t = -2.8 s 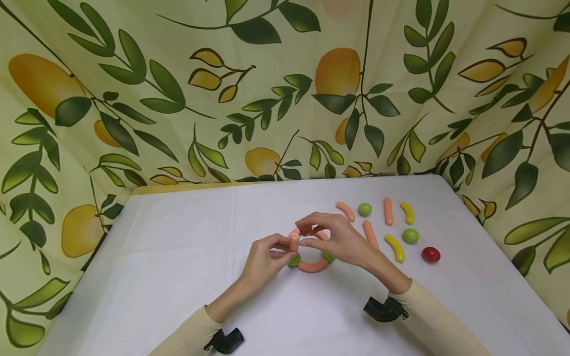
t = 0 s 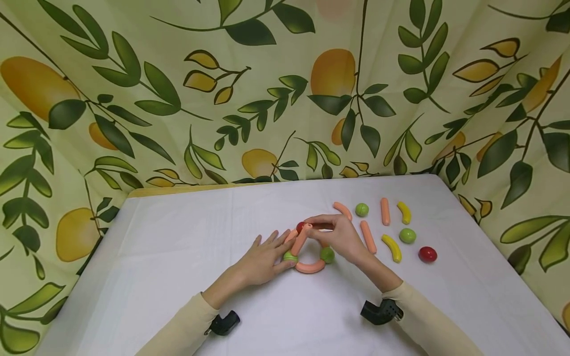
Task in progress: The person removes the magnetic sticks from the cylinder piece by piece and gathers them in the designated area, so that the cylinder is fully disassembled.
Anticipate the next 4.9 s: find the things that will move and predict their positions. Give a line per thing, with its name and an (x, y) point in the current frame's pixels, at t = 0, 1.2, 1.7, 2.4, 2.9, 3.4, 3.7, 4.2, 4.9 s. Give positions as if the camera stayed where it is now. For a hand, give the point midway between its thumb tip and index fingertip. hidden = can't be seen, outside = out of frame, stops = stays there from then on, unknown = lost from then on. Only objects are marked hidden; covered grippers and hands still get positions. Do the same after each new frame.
straight pink magnetic stick: (300, 240) (324, 223) (368, 214) (425, 222) (425, 230) stops
right hand: (307, 229) (339, 209) (385, 200) (433, 204) (432, 212) (434, 213) (441, 208) (420, 207) (357, 237)

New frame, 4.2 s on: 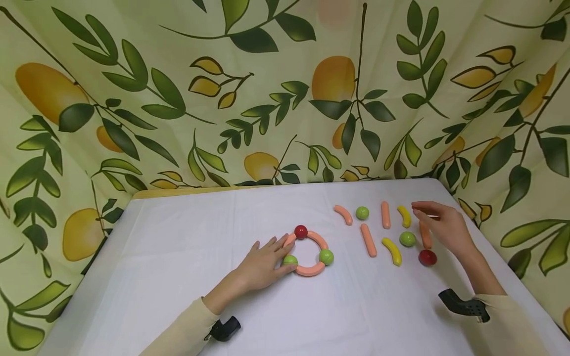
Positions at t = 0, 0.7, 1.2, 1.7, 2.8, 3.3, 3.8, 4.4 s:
green magnetic ball: (290, 262) (290, 262) (289, 264) (291, 266) (309, 268) (308, 268) (304, 272) (304, 272)
green magnetic ball: (326, 257) (326, 257) (325, 253) (323, 248) (313, 234) (315, 235) stops
red magnetic ball: (301, 232) (301, 232) (301, 232) (294, 232) hidden hidden (285, 243) (284, 242)
curved pink magnetic stick: (289, 240) (289, 240) hidden hidden hidden (296, 267) (291, 267) (288, 265)
curved pink magnetic stick: (318, 239) (318, 239) (316, 237) (310, 234) (303, 231) (300, 232) stops
curved pink magnetic stick: (310, 271) (310, 271) (310, 270) (312, 267) (320, 254) (320, 255) (319, 259) (317, 263)
left hand: (298, 257) (297, 253) (306, 236) (301, 238) (306, 245) (309, 251) (305, 254) (297, 264)
right hand: (419, 209) (357, 240) (332, 252) (326, 249) (314, 235) (316, 238) (317, 241) (319, 251)

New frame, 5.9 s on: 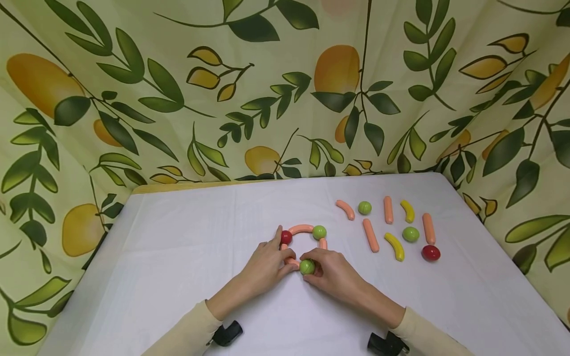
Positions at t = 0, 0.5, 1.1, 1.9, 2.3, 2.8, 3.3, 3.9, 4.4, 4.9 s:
green magnetic ball: (306, 267) (309, 268) (338, 244) (348, 234) (348, 234) (358, 230) stops
green magnetic ball: (319, 232) (319, 232) (319, 232) (319, 232) (319, 232) (319, 232) (318, 233) (311, 229) (293, 224) (290, 224)
red magnetic ball: (286, 237) (286, 237) (286, 237) (286, 237) (286, 237) (285, 235) (286, 240) (282, 241) (283, 254) (285, 256)
curved pink magnetic stick: (290, 260) (291, 260) (290, 261) (289, 260) (290, 262) (290, 262) (289, 262) (288, 264) (300, 264) (305, 263)
curved pink magnetic stick: (301, 228) (301, 228) (301, 228) (301, 228) (301, 228) (301, 228) (300, 229) (293, 229) (280, 234) (280, 235)
curved pink magnetic stick: (323, 245) (323, 245) (323, 245) (323, 245) (323, 245) (323, 245) (321, 254) (318, 250) (309, 233) (307, 230)
left hand: (299, 267) (299, 267) (299, 267) (299, 267) (300, 259) (295, 247) (292, 244) (288, 248) (288, 256) (291, 256)
right hand: (304, 273) (308, 274) (339, 247) (350, 236) (350, 236) (348, 235) (333, 245) (317, 254) (315, 237) (317, 238)

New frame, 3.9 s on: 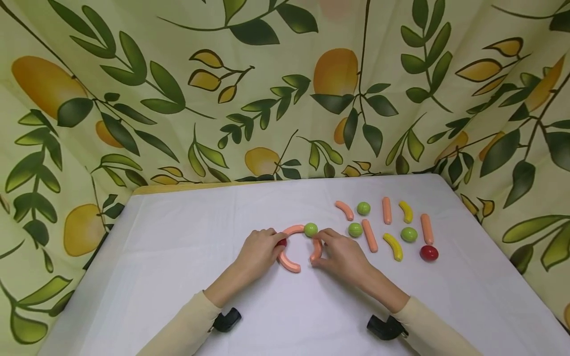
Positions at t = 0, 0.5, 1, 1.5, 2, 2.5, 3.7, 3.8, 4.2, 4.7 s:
green magnetic ball: (311, 229) (293, 224) stops
red magnetic ball: (281, 241) (282, 254) stops
curved pink magnetic stick: (288, 264) (300, 264) (305, 263) (302, 264) (303, 263) (302, 263) (318, 261) (321, 261) (340, 263) (361, 265)
curved pink magnetic stick: (293, 229) (279, 234) stops
curved pink magnetic stick: (317, 249) (308, 233) stops
right hand: (316, 253) (314, 237) (316, 238) (311, 256) (307, 269) (305, 267) (322, 266) (325, 266) (345, 268) (365, 272)

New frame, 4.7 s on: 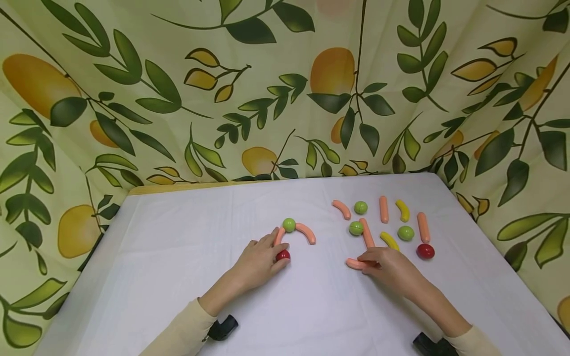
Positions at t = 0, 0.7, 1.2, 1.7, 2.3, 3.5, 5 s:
green magnetic ball: (289, 225) (289, 225) (289, 223) (272, 226) (258, 235) stops
red magnetic ball: (282, 256) (282, 256) (282, 257) (284, 258) (286, 260) (292, 252) (296, 257)
curved pink magnetic stick: (279, 236) hidden hidden (273, 255) (273, 263) (277, 258) (279, 262)
curved pink magnetic stick: (306, 232) (306, 232) (306, 231) (290, 226) (275, 228) stops
left hand: (291, 256) (295, 242) (297, 234) (283, 238) (277, 246) stops
right hand: (363, 271) (359, 266) (331, 266) (296, 261) (285, 265) (290, 255) (294, 260)

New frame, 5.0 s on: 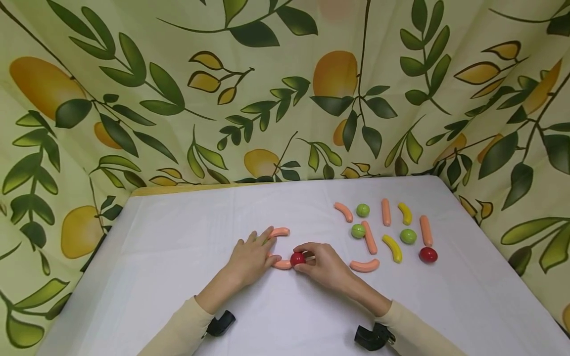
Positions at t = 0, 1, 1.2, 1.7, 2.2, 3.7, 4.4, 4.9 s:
green magnetic ball: (259, 238) (257, 238) (257, 238) (257, 238) (265, 244) (275, 252) (278, 255) (278, 255)
red magnetic ball: (297, 259) (317, 251) (330, 246) (350, 242) (352, 244) hidden (352, 243) (352, 243)
curved pink magnetic stick: (281, 264) (280, 257) (280, 257) (280, 257) (277, 257) (290, 258) (293, 260) (294, 260)
left hand: (280, 251) (277, 249) (277, 248) (280, 248) (274, 243) (277, 252) (293, 249) unknown
right hand: (296, 263) (316, 255) (330, 249) (351, 244) (353, 248) (326, 250) (301, 264) (301, 262)

